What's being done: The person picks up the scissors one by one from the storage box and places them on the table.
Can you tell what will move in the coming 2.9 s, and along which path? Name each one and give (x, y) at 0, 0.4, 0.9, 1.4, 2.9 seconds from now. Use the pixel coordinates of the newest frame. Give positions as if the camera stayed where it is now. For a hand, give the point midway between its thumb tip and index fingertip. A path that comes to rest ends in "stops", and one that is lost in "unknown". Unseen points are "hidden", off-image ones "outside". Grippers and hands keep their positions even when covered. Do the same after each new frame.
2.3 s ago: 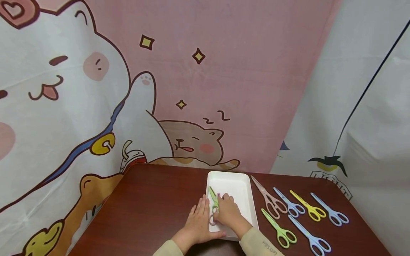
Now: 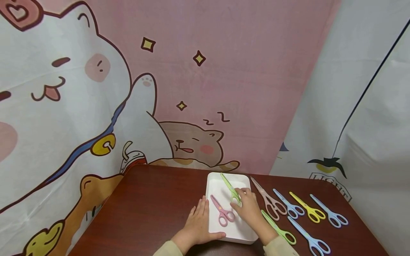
green scissors: (233, 189) (240, 189) (251, 191) (264, 193) (298, 207)
right hand: (238, 197) (245, 196) (257, 198) (270, 201) (305, 216)

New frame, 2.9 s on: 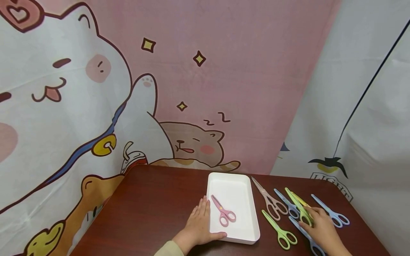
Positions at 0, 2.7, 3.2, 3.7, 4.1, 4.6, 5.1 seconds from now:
green scissors: (299, 207) hidden hidden (334, 239) stops

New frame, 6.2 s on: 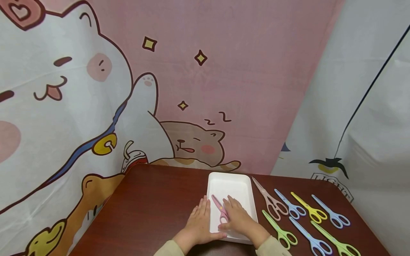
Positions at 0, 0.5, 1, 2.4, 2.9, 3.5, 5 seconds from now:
small pink scissors: (223, 210) (223, 210) (222, 208) (229, 199) (235, 197) (247, 196) (276, 200)
right hand: (226, 214) (226, 218) (229, 220) (237, 209) (242, 207) (255, 205) (285, 211)

